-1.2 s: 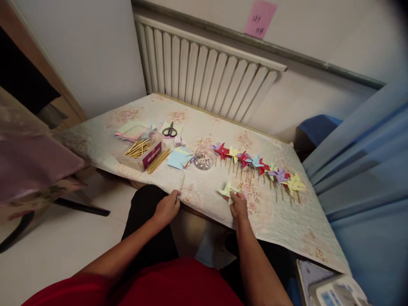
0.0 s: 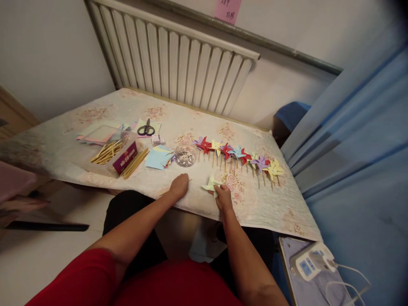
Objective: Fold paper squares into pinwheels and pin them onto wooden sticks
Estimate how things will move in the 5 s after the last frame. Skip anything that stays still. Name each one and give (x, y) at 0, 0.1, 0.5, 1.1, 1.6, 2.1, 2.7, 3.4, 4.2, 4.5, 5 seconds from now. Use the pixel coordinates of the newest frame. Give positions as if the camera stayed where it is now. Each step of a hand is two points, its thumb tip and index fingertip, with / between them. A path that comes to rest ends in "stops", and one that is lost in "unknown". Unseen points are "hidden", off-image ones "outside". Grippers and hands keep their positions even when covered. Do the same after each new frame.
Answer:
thin wooden stick: (187, 181) (188, 181) (179, 193) (178, 196) (177, 197) (177, 198) (175, 198) (174, 198) stops
left hand: (186, 181)/(188, 182) (187, 181)/(189, 183) (191, 176)/(190, 175) (190, 177)/(190, 174) (188, 177)/(189, 174) stops

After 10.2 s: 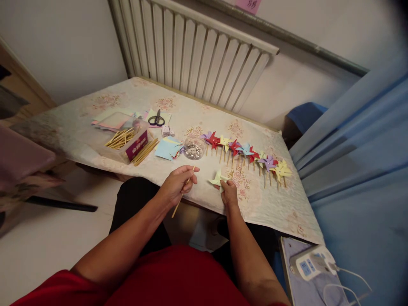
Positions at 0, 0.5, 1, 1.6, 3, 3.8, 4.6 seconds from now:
pale green paper pinwheel: (217, 179) (218, 180) (216, 180) (201, 187) (199, 189) stops
thin wooden stick: (183, 192) (182, 193) (182, 194) (192, 181) hidden hidden hidden
left hand: (197, 173)/(198, 170) (197, 174)/(199, 169) (196, 176)/(195, 173) (199, 179)/(196, 176) (200, 185)/(197, 181) (198, 186)/(197, 182) (201, 187)/(197, 185)
right hand: (220, 180)/(225, 185) (220, 180)/(225, 184) (218, 181)/(223, 184) (205, 186)/(208, 186) (204, 184)/(200, 184) (204, 183)/(200, 186) (205, 184)/(200, 188)

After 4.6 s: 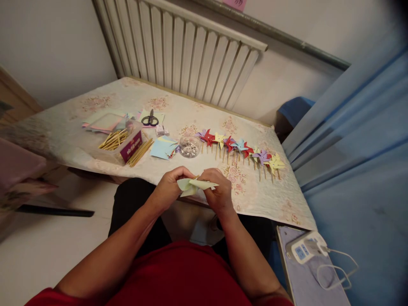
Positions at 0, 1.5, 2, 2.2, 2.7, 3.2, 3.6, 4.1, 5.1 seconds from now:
pale green paper pinwheel: (193, 185) (197, 184) (204, 186) (205, 186) (204, 186) (202, 187) (202, 187) (202, 186) (207, 155)
thin wooden stick: hidden hidden (192, 191) (193, 191) (192, 192) (191, 192) (190, 192) (190, 192) (197, 174)
left hand: (197, 183)/(193, 181) (194, 185)/(193, 187) (190, 192)/(188, 195) (190, 193)/(188, 196) (190, 194)/(188, 196) (190, 193)/(187, 196) (189, 193)/(187, 196) (188, 193)/(186, 196) (202, 173)/(197, 175)
right hand: (201, 180)/(196, 183) (200, 182)/(201, 180) (209, 182)/(210, 180) (209, 183)/(211, 180) (208, 183)/(209, 181) (207, 185)/(208, 182) (206, 185)/(208, 182) (206, 184)/(207, 182) (216, 165)/(215, 165)

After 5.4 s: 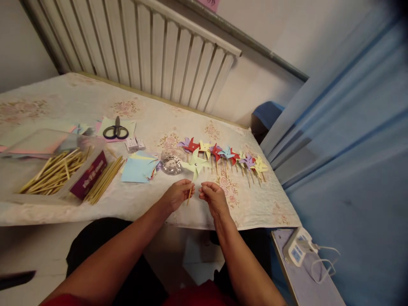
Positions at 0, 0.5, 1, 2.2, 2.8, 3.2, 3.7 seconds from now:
pale green paper pinwheel: (196, 165) (192, 168) (194, 168) (208, 163) (205, 157) (197, 147) (192, 146)
thin wooden stick: (191, 187) (188, 189) (189, 189) (199, 182) (198, 176) (196, 162) (192, 161)
left hand: (195, 185)/(192, 187) (192, 187)/(188, 191) (193, 188)/(189, 191) (193, 194)/(191, 194) (191, 195)/(190, 196) stops
right hand: (202, 187)/(203, 185) (187, 196)/(188, 196) (185, 198)/(187, 200) (196, 187)/(197, 187) (196, 183)/(197, 183) (194, 171)/(193, 171) (194, 168)/(192, 168)

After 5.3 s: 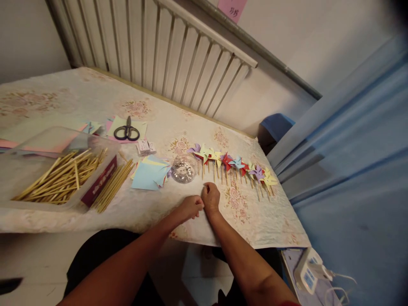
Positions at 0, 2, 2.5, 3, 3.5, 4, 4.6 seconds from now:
light blue paper square: (149, 175) (147, 173) (152, 171) (173, 166) (214, 179) (206, 204) (207, 206)
right hand: (208, 188)/(204, 185) (150, 187)/(150, 182) (157, 173)/(155, 177) (182, 165)/(186, 170) (223, 182)/(224, 186) (212, 215)/(208, 215) (224, 209)/(222, 208)

